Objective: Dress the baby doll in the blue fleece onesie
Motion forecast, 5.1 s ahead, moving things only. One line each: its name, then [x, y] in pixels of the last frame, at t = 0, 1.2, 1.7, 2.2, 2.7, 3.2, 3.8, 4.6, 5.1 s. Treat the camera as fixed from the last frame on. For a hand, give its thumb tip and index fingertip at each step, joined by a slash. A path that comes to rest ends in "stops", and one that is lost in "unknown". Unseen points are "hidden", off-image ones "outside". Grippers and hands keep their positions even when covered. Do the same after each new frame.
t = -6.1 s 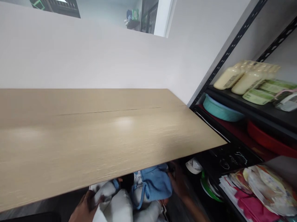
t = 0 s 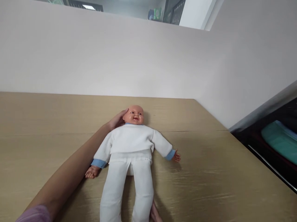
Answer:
left hand: [129, 109]/[138, 116] [128, 119]/[128, 117] outside outside outside unknown

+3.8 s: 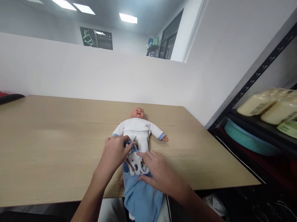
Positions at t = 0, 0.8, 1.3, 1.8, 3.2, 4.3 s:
blue fleece onesie: [141, 184] [143, 166] [138, 167] [138, 172] [129, 180] [129, 173]
left hand: [133, 142]/[131, 145] [138, 155]/[137, 153] [132, 173]/[134, 162] [130, 180]/[140, 173] [124, 183]/[124, 171] [123, 167]/[123, 158]
right hand: [137, 182]/[134, 159] [145, 148]/[144, 146] [142, 152]/[138, 147] [140, 183]/[134, 167] [128, 195]/[122, 168] [136, 174]/[130, 158]

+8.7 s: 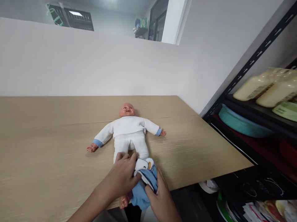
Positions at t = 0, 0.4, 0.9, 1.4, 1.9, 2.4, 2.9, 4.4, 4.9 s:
blue fleece onesie: [144, 183] [144, 177] [139, 168] [140, 163] [139, 163] [142, 161] [135, 150] [131, 139] [130, 145]
left hand: [138, 173]/[139, 165] [137, 171]/[141, 151] [133, 170]/[138, 155] [137, 162]/[141, 149] [132, 166]/[137, 155] [142, 172]/[139, 152] [121, 148]/[120, 147] [117, 140]/[121, 135] [114, 135]/[116, 137]
right hand: [148, 186]/[152, 167] [148, 193]/[146, 165] [148, 170]/[146, 159] [149, 157]/[147, 152] [151, 166]/[147, 150] [156, 161]/[149, 149] [145, 132]/[145, 134] [127, 158]/[125, 153] [127, 181]/[125, 185]

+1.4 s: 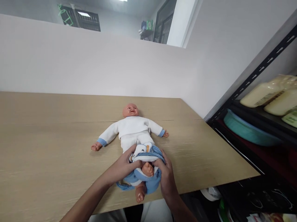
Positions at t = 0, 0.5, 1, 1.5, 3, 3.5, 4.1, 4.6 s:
blue fleece onesie: [144, 165] [143, 165] [146, 163] [139, 152] [136, 140] [134, 146] [132, 145] [134, 146]
left hand: [141, 164]/[145, 151] [136, 168]/[141, 157] [145, 175]/[143, 154] [126, 149]/[124, 148] [121, 140]/[125, 135] [118, 135]/[120, 137] [116, 130]/[119, 132] [120, 127]/[123, 128]
right hand: [153, 160]/[151, 155] [155, 169]/[151, 153] [160, 164]/[153, 151] [149, 134]/[149, 136] [131, 159]/[129, 154] [131, 183]/[128, 186] [144, 126]/[146, 128] [138, 131]/[136, 131]

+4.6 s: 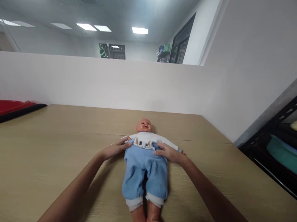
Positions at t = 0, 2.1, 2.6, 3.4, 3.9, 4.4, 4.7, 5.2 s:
baby doll in white outfit: [145, 150] [148, 144] [149, 147] [146, 145] [145, 144] [144, 147] stops
blue fleece onesie: [146, 166] [148, 157] [150, 159] [149, 158] [147, 154] [144, 157] [143, 157] [143, 161]
left hand: [134, 143]/[136, 144] [136, 143]/[141, 146] [133, 146]/[132, 147] [131, 142]/[132, 145] [128, 147]/[129, 147] [124, 135]/[124, 139] [128, 135]/[124, 141] [124, 155]/[127, 145]
right hand: [151, 150]/[149, 150] [163, 147]/[159, 146] [168, 142]/[160, 144] [149, 131]/[145, 130] [128, 137]/[124, 134] [132, 142]/[126, 142] [126, 132]/[129, 137] [129, 132]/[128, 132]

